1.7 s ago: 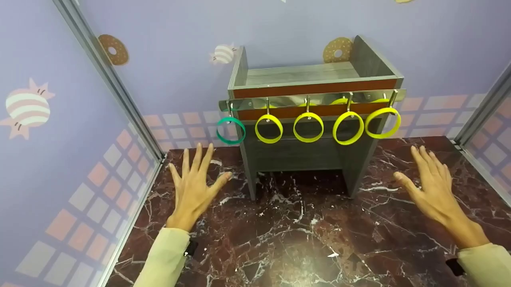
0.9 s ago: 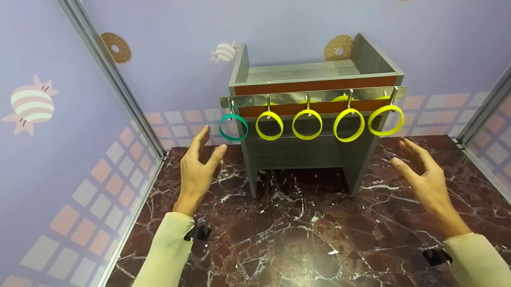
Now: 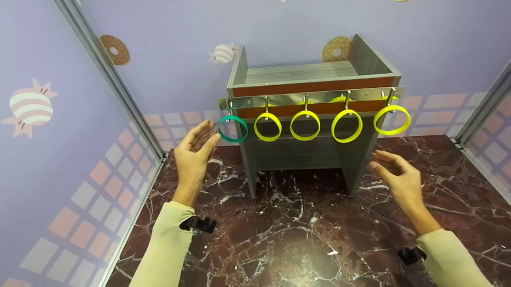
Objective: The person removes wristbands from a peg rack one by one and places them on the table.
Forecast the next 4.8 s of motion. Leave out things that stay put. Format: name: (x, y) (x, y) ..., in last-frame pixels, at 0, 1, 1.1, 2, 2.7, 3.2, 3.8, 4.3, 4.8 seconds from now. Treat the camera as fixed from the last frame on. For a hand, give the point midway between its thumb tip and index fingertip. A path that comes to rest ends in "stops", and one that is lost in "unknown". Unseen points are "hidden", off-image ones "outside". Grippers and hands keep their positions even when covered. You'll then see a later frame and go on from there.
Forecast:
green wristband: (232, 129) (232, 131) (231, 130) (224, 135) (221, 164) (230, 184) (235, 196) (239, 202) (239, 203)
left hand: (212, 126) (218, 129) (218, 129) (209, 130) (207, 159) (217, 179) (224, 190) (228, 195) (228, 197)

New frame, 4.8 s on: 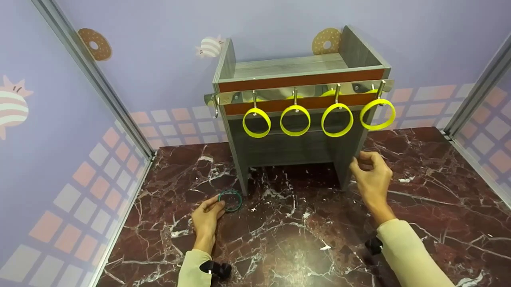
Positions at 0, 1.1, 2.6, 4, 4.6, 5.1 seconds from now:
yellow wristband: (256, 123) (256, 123) (256, 123) (254, 121) (239, 133) (221, 155)
left hand: (219, 195) (220, 187) (242, 133) (237, 121) (221, 134) (207, 157)

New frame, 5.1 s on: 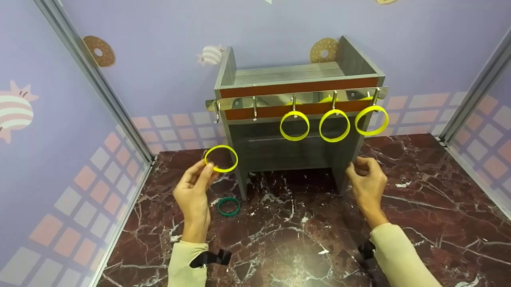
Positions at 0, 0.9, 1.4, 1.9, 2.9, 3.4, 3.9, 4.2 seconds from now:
yellow wristband: (221, 159) (208, 192) (206, 202) (207, 207) stops
left hand: (207, 161) (196, 193) (193, 201) (196, 205) (206, 194) (223, 174) (231, 167) (235, 165)

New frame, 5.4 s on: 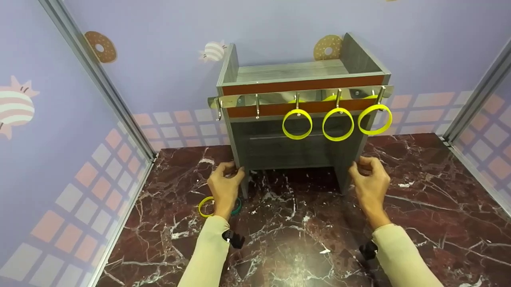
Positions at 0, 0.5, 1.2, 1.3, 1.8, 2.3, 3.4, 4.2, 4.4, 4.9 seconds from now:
yellow wristband: (375, 120) (375, 120) (375, 120) (379, 119) (374, 120) (376, 118) (387, 124) (379, 150) (377, 158) (372, 173)
right hand: (353, 159) (355, 157) (381, 124) (384, 120) (381, 120) (389, 112) (400, 120) (390, 145) (388, 152) (381, 168)

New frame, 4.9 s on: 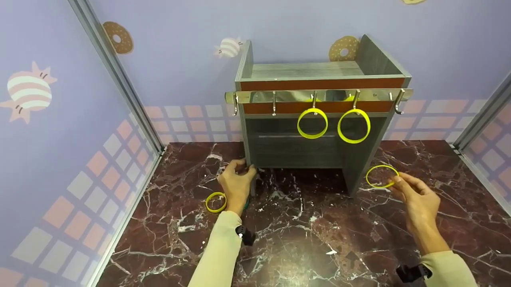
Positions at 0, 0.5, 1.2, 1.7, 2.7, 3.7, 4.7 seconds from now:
yellow wristband: (382, 176) (378, 187) (375, 193) (371, 196) (369, 199) (371, 202) (371, 202)
right hand: (392, 172) (388, 181) (384, 188) (378, 190) (375, 194) (378, 192) (371, 171)

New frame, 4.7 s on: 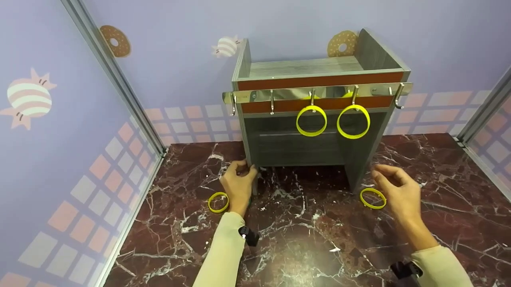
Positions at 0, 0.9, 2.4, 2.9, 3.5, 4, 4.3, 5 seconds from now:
yellow wristband: (353, 122) (353, 122) (356, 120) (361, 119) (369, 122) (373, 130) (379, 139) (391, 157)
right hand: (372, 167) (365, 141) (367, 120) (372, 118) (380, 122) (385, 130) (390, 139) (401, 157)

